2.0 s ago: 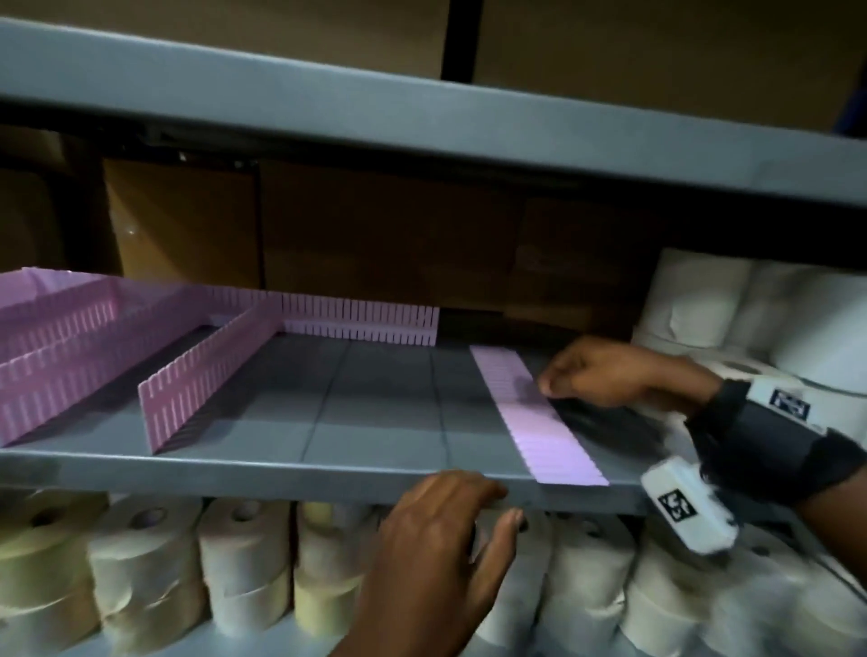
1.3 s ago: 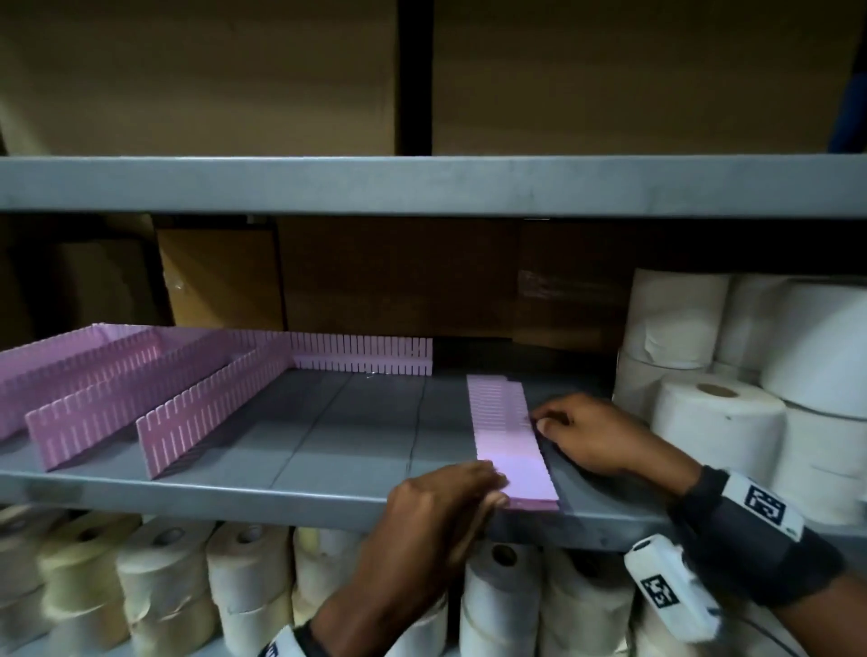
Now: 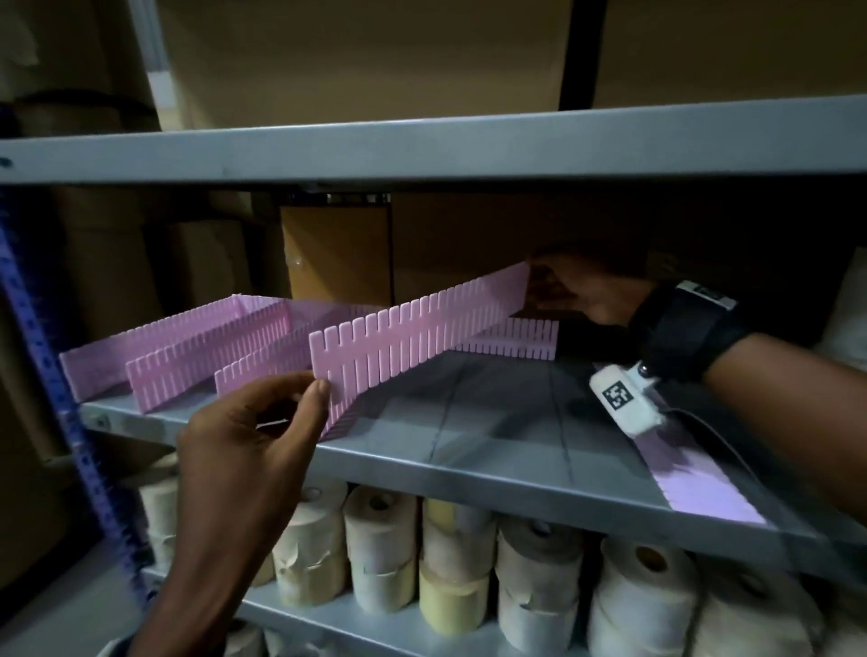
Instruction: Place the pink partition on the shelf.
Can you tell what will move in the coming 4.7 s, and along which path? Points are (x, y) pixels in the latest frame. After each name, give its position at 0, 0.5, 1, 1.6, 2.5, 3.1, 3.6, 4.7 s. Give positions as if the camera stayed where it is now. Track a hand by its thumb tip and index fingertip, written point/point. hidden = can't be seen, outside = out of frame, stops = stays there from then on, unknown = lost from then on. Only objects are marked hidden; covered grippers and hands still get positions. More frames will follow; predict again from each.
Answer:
pink slotted partition strip: (427, 329) (431, 331) (426, 338) (428, 351) (444, 381) (444, 383) (458, 377) (493, 377)
pink slotted partition strip: (673, 454) (673, 454) (673, 454) (673, 454) (673, 454) (673, 454) (673, 454) (582, 378)
left hand: (327, 391)/(332, 382) (394, 395)/(391, 374) (401, 394)/(399, 378) (404, 399)/(404, 381) (431, 457)/(426, 454) (428, 466)/(424, 462) (436, 448)/(421, 434) (570, 408)/(573, 382)
right hand: (522, 257)/(519, 271) (488, 265)/(486, 272) (476, 272)/(471, 274) (473, 294)/(469, 293) (478, 304)/(475, 304) (486, 325)/(466, 309) (541, 289)/(549, 294) (619, 330)/(619, 339)

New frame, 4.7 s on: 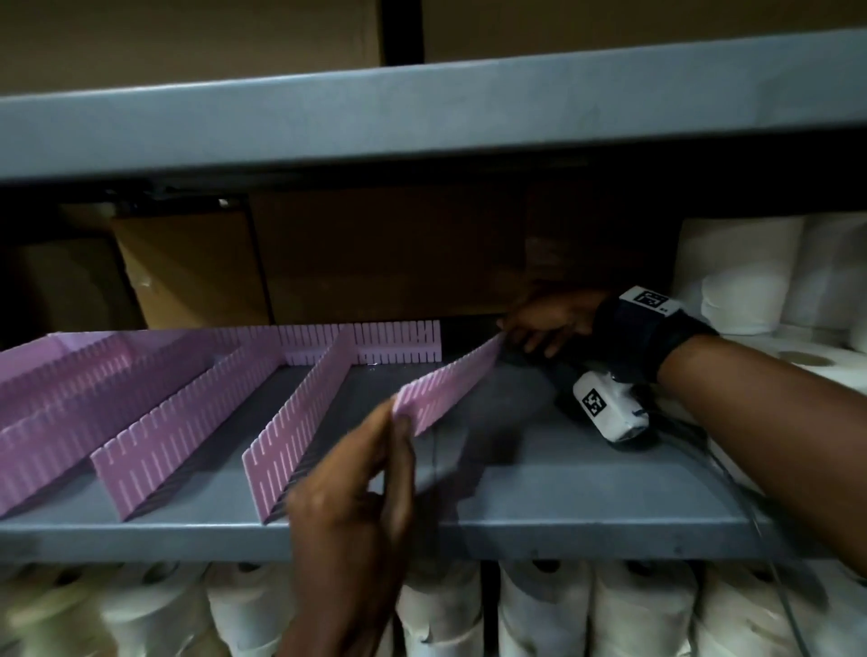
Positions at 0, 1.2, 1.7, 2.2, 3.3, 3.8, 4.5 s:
pink slotted partition strip: (451, 383) (371, 331) (369, 341) (399, 367) (429, 411) (432, 409) (412, 421)
left hand: (413, 431)/(416, 399) (300, 376)/(283, 338) (285, 381)/(284, 367) (366, 439)/(365, 395) (435, 517)/(430, 513) (444, 516)/(433, 516) (378, 543)/(376, 531)
right hand: (495, 323)/(499, 331) (420, 270)/(422, 282) (422, 274)/(424, 288) (420, 300)/(429, 317) (430, 319)/(435, 316) (426, 319)/(432, 311) (371, 275)/(375, 277)

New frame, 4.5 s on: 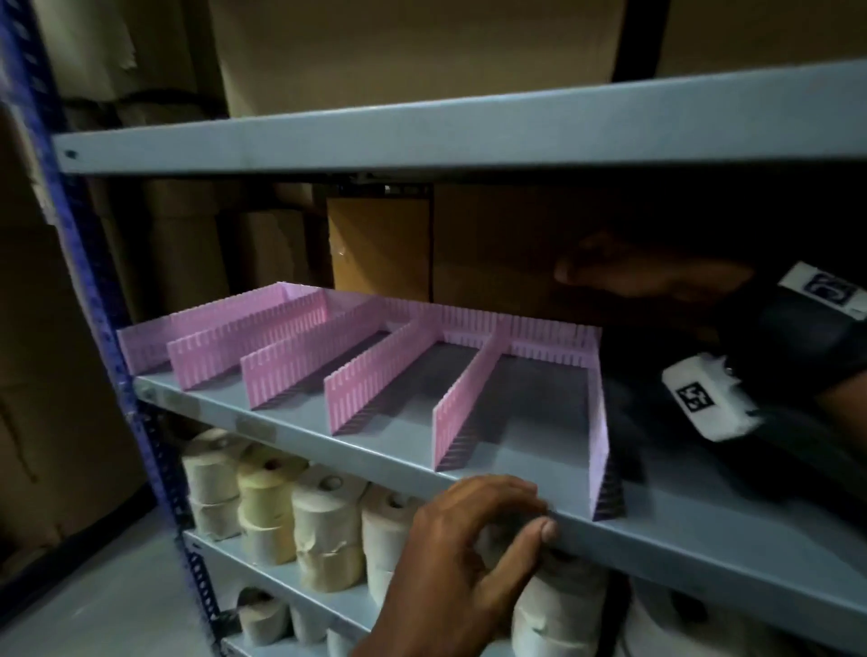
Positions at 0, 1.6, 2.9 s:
left hand: (550, 521)/(546, 509) (131, 369)/(124, 311) (125, 363)/(137, 332)
right hand: (557, 273)/(557, 275) (280, 283)/(284, 269) (297, 294)/(279, 276)

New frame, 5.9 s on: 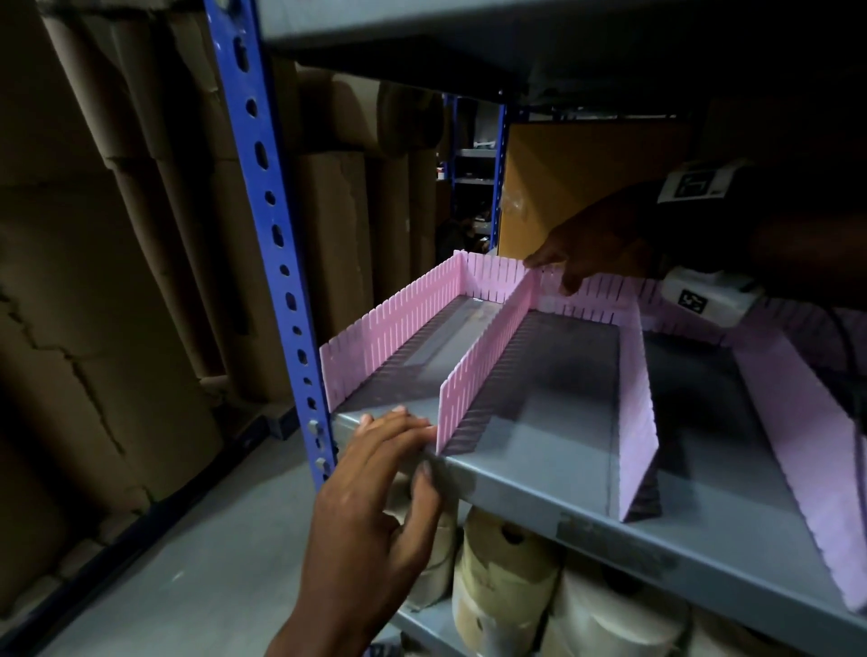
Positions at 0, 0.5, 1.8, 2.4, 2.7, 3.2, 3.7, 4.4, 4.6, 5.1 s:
left hand: (433, 467)/(438, 433) (438, 459)/(440, 449) (436, 465)/(440, 449) (651, 542)/(613, 505) (624, 516)/(621, 522) (621, 516)/(616, 530) (621, 514)/(610, 521) (834, 644)/(809, 615) outside/(856, 602) outside/(850, 601)
right hand: (567, 284)/(537, 257) (570, 289)/(539, 269) (612, 248)/(610, 240) (673, 316)/(631, 276) (678, 315)/(642, 266) (684, 312)/(648, 272) (686, 311)/(653, 279) (830, 280)/(808, 236) (860, 312)/(826, 269) (821, 346)/(782, 308)

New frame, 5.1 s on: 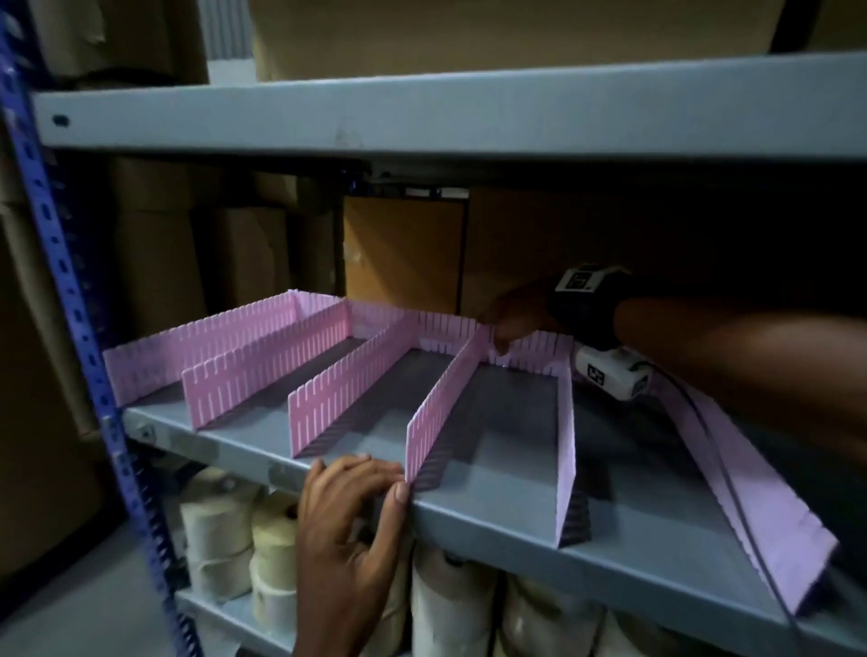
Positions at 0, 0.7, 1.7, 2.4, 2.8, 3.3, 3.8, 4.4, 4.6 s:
left hand: (401, 489)/(407, 487) (406, 492)/(406, 491) (441, 502)/(432, 490) (549, 536)/(546, 539) (548, 539)/(550, 537) (551, 538)/(551, 540) (633, 589)/(607, 568) (801, 609)/(773, 608) (794, 613)/(767, 614)
right hand: (501, 351)/(494, 329) (502, 357)/(491, 327) (575, 296)/(578, 275) (603, 357)/(583, 323) (601, 358)/(567, 324) (606, 362)/(573, 325) (709, 353)/(670, 328) (721, 389)/(685, 364) (714, 384)/(681, 360)

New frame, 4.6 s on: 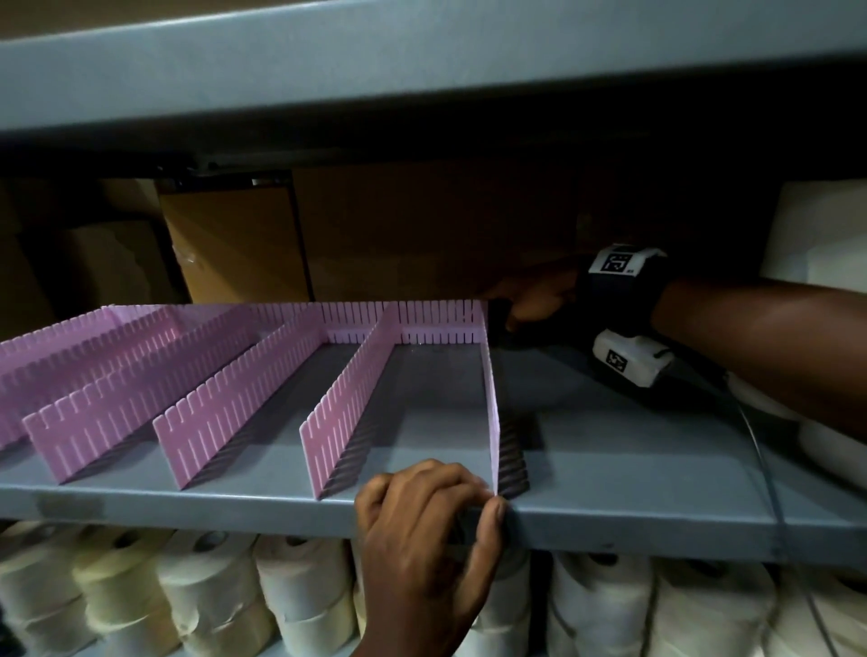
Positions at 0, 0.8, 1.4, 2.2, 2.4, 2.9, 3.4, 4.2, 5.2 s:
left hand: (497, 499)/(489, 506) (477, 520)/(476, 513) (294, 512)/(296, 503) (311, 496)/(311, 502) (310, 493)/(311, 501) (300, 516)/(311, 508) (152, 499)/(159, 486) (170, 490)/(180, 493) (62, 485)/(69, 485)
right hand: (507, 322)/(487, 307) (502, 289)/(490, 251) (534, 504)/(538, 494) (515, 497)/(521, 506) (510, 494)/(514, 502) (507, 549)/(515, 536) (318, 496)/(337, 493) (330, 500)/(343, 499) (189, 480)/(206, 492)

